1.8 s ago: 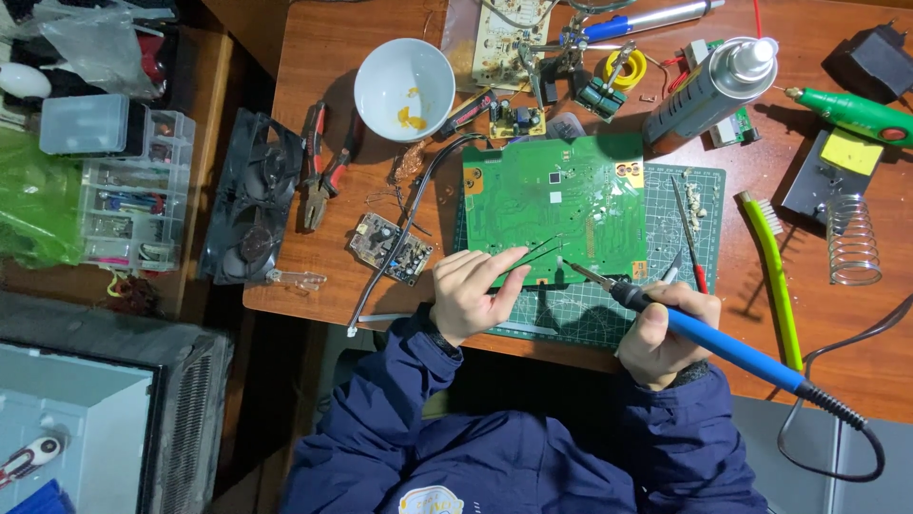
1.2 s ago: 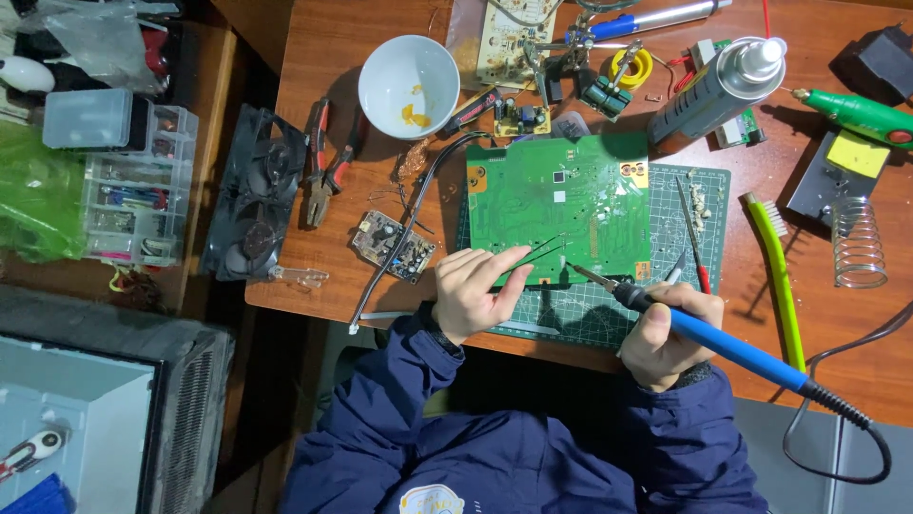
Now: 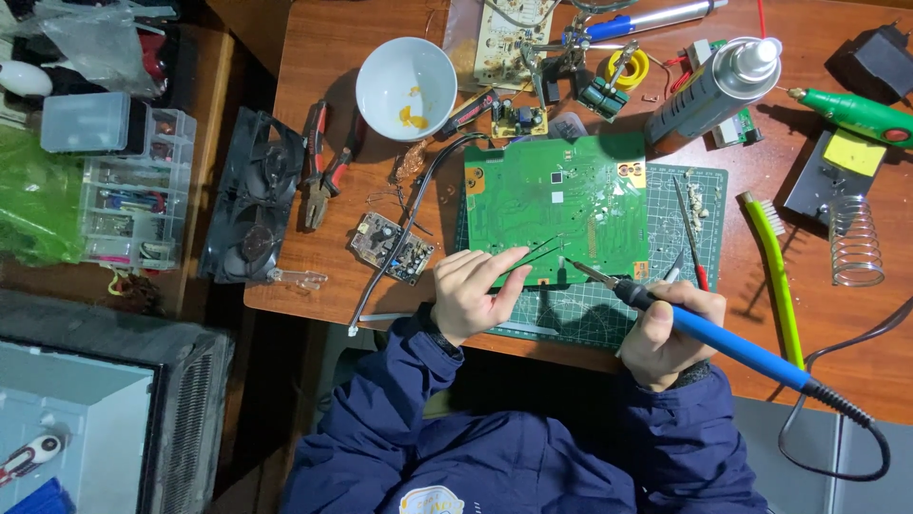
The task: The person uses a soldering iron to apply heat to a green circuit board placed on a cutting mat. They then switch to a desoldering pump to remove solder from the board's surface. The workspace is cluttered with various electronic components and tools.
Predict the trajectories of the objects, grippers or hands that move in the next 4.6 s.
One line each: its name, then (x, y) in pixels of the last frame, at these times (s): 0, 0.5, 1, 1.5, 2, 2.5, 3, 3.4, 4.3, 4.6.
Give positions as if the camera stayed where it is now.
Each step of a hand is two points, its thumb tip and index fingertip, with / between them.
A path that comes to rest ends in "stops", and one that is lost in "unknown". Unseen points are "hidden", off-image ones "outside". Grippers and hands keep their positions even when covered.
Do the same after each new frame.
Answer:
blue soldering iron: (718, 338) (718, 338) (711, 334) (714, 333) (712, 332) (712, 331) (713, 334) (714, 334) (736, 360) (769, 369)
right hand: (661, 298)/(660, 294) (664, 297)/(662, 293) (666, 296)/(663, 289) (666, 296)/(663, 289) (663, 296)/(661, 287) (667, 297)/(665, 288) (668, 296)/(665, 289) (666, 295)/(664, 289) (675, 321)/(670, 315) (712, 328)/(712, 322)

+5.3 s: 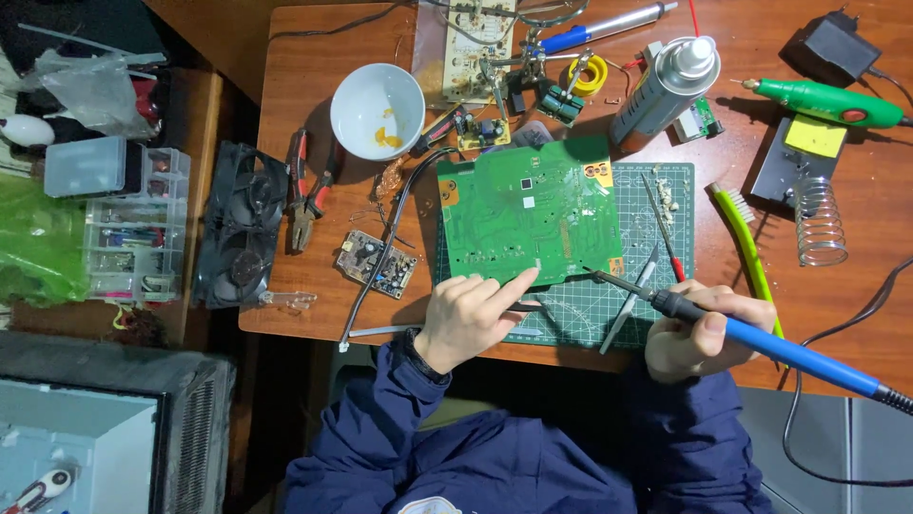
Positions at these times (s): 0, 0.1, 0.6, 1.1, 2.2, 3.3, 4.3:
left hand: (532, 297)/(536, 267) (534, 293)/(537, 265) (524, 280)/(539, 265) (497, 286)/(541, 266) (533, 285)/(539, 260) (517, 253)/(502, 226) (552, 269)/(531, 228)
right hand: (714, 316)/(717, 307) (713, 316)/(716, 308) (714, 317)/(718, 309) (715, 319)/(718, 307) (706, 316)/(710, 305) (696, 315)/(698, 302) (700, 311)/(701, 300)

